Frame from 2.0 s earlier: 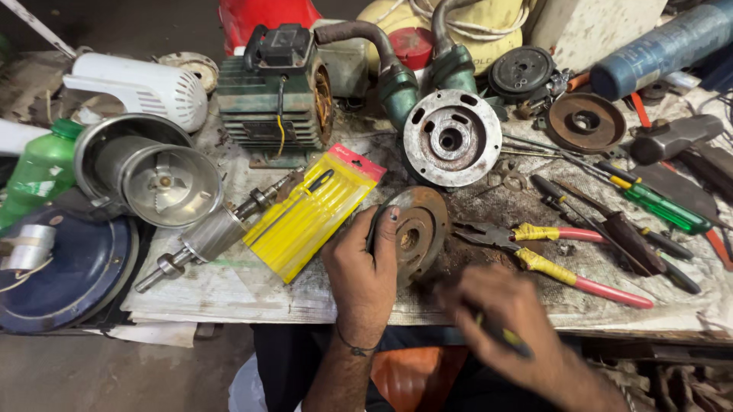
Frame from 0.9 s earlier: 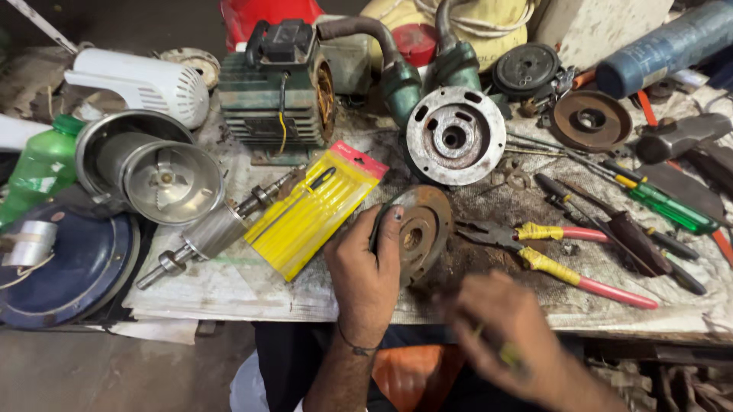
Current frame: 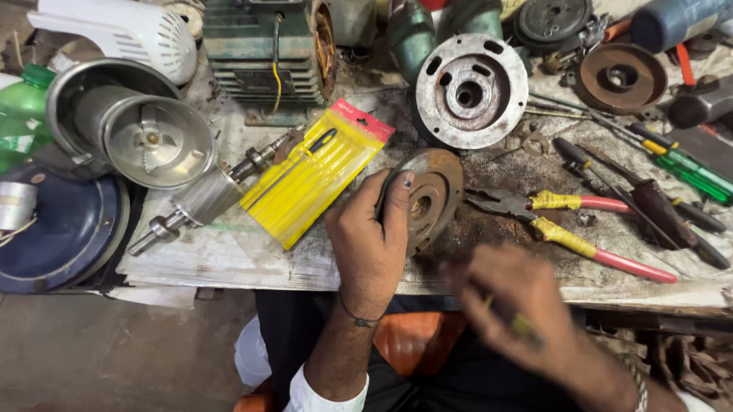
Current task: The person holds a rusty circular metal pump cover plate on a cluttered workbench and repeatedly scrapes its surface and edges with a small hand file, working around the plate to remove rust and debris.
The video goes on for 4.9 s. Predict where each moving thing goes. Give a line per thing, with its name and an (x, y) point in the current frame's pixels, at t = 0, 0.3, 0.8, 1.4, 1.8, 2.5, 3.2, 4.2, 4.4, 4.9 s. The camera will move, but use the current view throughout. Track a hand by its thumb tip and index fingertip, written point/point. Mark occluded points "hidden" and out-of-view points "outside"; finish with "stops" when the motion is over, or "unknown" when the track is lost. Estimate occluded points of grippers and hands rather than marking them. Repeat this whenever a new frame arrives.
small file with black and yellow handle: (489, 301) (493, 287) (480, 309) (494, 295) (490, 302) (494, 288) (489, 296) (481, 314) (483, 299) (477, 305)

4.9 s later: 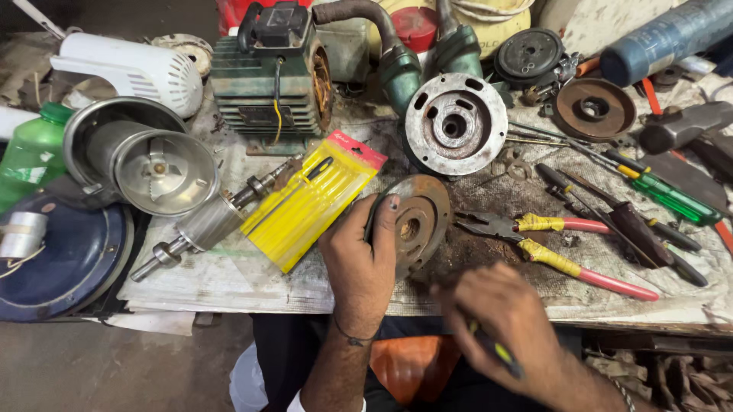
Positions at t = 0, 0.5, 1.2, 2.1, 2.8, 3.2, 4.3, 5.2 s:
rusty round pump cover plate: (409, 227) (409, 226) (409, 226) (409, 227) (409, 226) (410, 226) (394, 245) (393, 244)
small file with black and yellow handle: (473, 327) (477, 324) (478, 312) (483, 304) (484, 305) (486, 316) (475, 343) (481, 331)
left hand: (393, 200)/(384, 196) (394, 199)/(383, 195) (394, 198)/(383, 195) (395, 200)/(388, 195) (396, 200)/(387, 197) (395, 199)/(388, 197) (376, 213)/(380, 221) (390, 212)/(377, 209)
right hand: (452, 306)/(447, 296) (459, 309)/(447, 291) (461, 303)/(447, 287) (460, 301)/(445, 284) (458, 298)/(446, 283) (460, 307)/(449, 294) (446, 323)/(441, 312) (458, 306)/(452, 288)

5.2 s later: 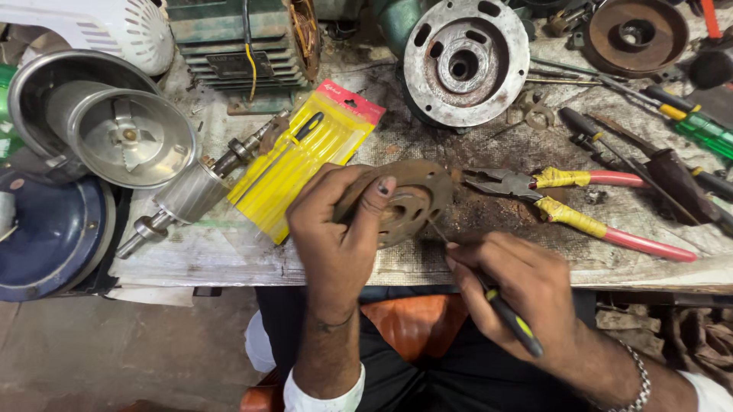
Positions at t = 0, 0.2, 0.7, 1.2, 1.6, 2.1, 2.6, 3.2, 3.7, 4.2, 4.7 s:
rusty round pump cover plate: (395, 207) (406, 203) (396, 199) (387, 205) (381, 205) (369, 220) (379, 213) (382, 209) (378, 205) (375, 207) (369, 207)
small file with black and yellow handle: (490, 293) (494, 283) (522, 295) (501, 290) (495, 285) (471, 298) (485, 285) (474, 302) (488, 285) (481, 283) (492, 298)
left hand: (391, 172)/(376, 169) (401, 175)/(382, 184) (387, 170)/(369, 181) (369, 173)/(359, 193) (354, 173)/(345, 194) (336, 218)/(332, 159) (386, 205)/(377, 181) (390, 198)/(380, 179) (390, 182)/(377, 164) (387, 179)/(379, 169) (378, 173)/(367, 167)
right hand: (466, 268)/(460, 251) (473, 268)/(467, 253) (478, 263)/(480, 253) (464, 261)/(477, 251) (455, 259)/(466, 248) (441, 268)/(447, 251) (447, 256)/(451, 241) (454, 267)/(452, 245) (458, 256)/(457, 239) (451, 251)/(461, 241) (462, 265)/(471, 253)

